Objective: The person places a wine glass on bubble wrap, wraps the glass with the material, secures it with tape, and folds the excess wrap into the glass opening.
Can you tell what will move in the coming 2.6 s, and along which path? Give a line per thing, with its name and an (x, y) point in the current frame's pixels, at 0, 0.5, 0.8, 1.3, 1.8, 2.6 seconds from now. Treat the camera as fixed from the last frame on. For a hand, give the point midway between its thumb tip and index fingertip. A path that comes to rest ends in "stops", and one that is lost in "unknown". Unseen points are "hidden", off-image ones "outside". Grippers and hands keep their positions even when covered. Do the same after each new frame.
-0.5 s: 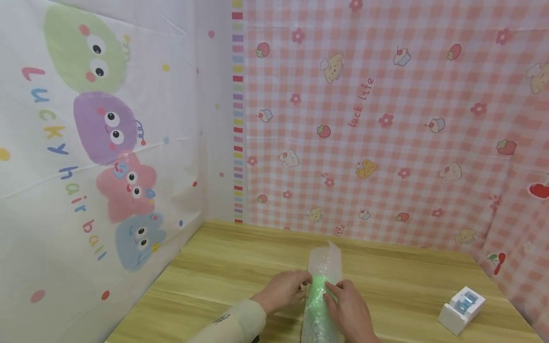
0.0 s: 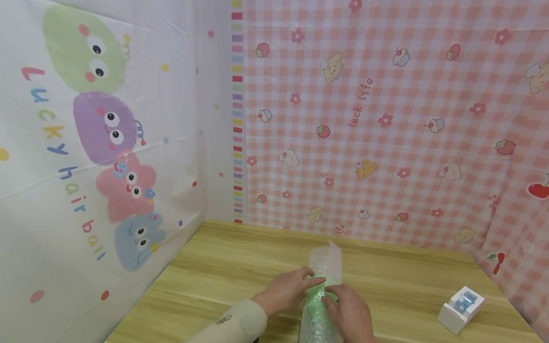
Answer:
right hand: (320, 289) (320, 290) (320, 290) (321, 289) (321, 290) (331, 298)

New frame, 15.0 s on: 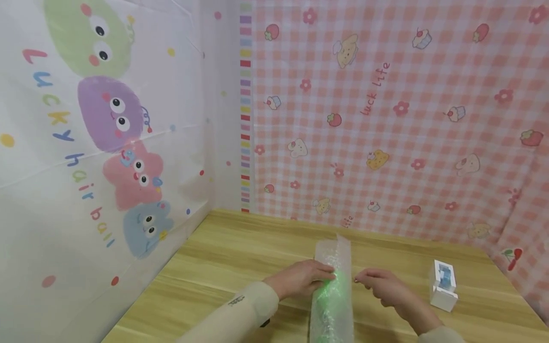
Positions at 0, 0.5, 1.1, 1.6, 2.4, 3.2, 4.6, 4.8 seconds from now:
right hand: (350, 274) (338, 281) (330, 287) (333, 289) (336, 289) (337, 290) (346, 299) (350, 300)

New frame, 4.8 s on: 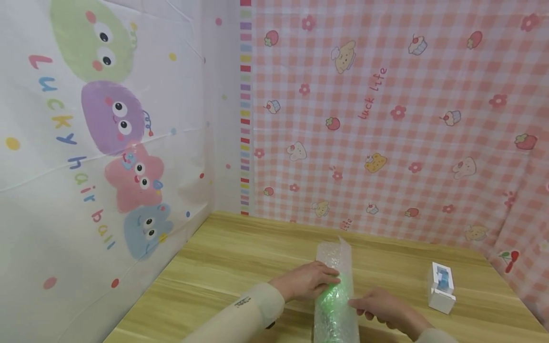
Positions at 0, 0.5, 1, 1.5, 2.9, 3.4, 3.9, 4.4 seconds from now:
green glass in bubble wrap: (335, 297) (334, 296) (333, 293) (330, 275) (330, 253) stops
left hand: (331, 279) (333, 281) (321, 275) (318, 257) (319, 238) (320, 241) (318, 241) (321, 234)
right hand: (349, 302) (342, 291) (334, 293) (332, 265) (333, 250) (329, 249) (329, 256) (330, 242)

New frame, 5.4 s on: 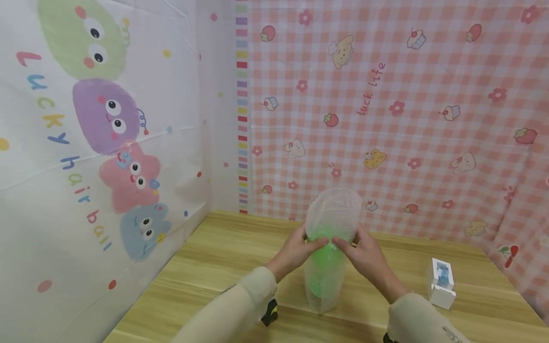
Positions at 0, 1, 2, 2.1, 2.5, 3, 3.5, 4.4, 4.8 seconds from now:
left hand: (322, 225) (324, 231) (324, 233) (324, 233) (325, 235) (326, 236) (337, 237) stops
right hand: (332, 225) (336, 229) (332, 230) (331, 231) (332, 232) (334, 232) (336, 232) (333, 249) (331, 251)

